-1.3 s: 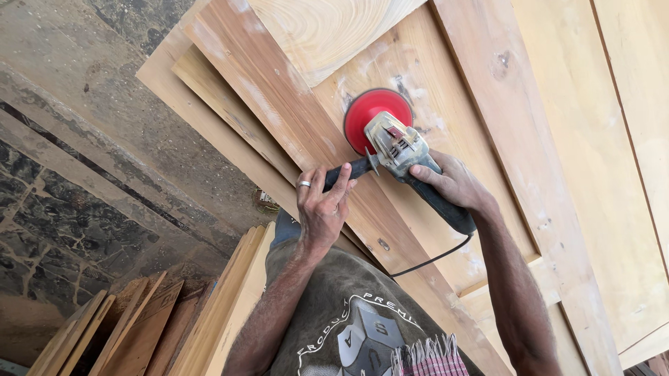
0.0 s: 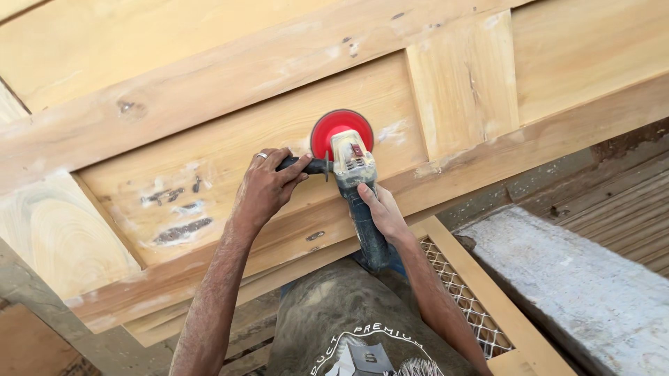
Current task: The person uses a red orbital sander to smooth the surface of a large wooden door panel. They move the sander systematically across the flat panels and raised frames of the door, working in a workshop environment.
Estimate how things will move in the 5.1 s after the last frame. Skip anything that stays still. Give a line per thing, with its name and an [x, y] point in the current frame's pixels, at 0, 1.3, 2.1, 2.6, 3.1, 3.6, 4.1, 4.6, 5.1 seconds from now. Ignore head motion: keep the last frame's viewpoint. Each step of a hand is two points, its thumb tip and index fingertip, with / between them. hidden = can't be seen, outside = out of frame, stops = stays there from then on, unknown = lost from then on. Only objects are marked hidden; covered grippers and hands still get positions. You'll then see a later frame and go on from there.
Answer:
power sander with red disc: [353, 172] [269, 198] [223, 218] [321, 175] [331, 162] [338, 158] [338, 153] [345, 159] [258, 195]
left hand: [307, 179]/[311, 158] [217, 208]/[221, 186] [179, 238]/[173, 215] [278, 174]/[280, 154] [291, 156]/[294, 135] [299, 150]/[304, 131] [300, 145]/[305, 125] [310, 150]/[315, 130] [212, 212]/[206, 191]
right hand: [362, 184]/[354, 196] [278, 215]/[264, 220] [240, 230]/[240, 230] [333, 186]/[311, 198] [344, 174]/[317, 187] [348, 174]/[322, 185] [349, 165]/[325, 177] [352, 173]/[330, 180] [260, 230]/[261, 212]

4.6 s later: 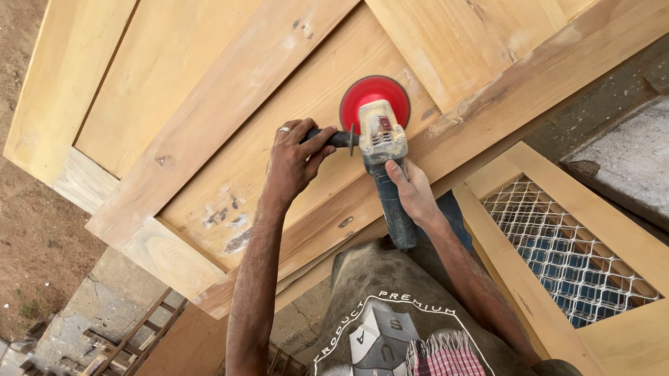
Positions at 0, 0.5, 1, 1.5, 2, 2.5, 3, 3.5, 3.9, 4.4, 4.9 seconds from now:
power sander with red disc: [383, 145] [303, 200] [308, 206] [663, 29] outside outside [429, 188] [447, 184] [579, 101] [491, 121] [405, 172]
left hand: [335, 150]/[334, 129] [268, 220]/[259, 205] [290, 244]/[269, 236] [415, 154]/[383, 138] [460, 148]/[416, 123] outside/[611, 137] [528, 266]/[501, 228] [589, 229]/[564, 201] outside [612, 216]/[577, 186] [512, 233]/[501, 209]
right hand: [392, 161]/[381, 167] [306, 231]/[320, 208] [330, 237]/[342, 197] [613, 111]/outside [658, 76]/outside [624, 102]/[647, 62] [429, 254]/[431, 221] [446, 213]/[467, 183] [585, 138]/[593, 129] [493, 155]/[496, 160] [408, 201]/[431, 183]

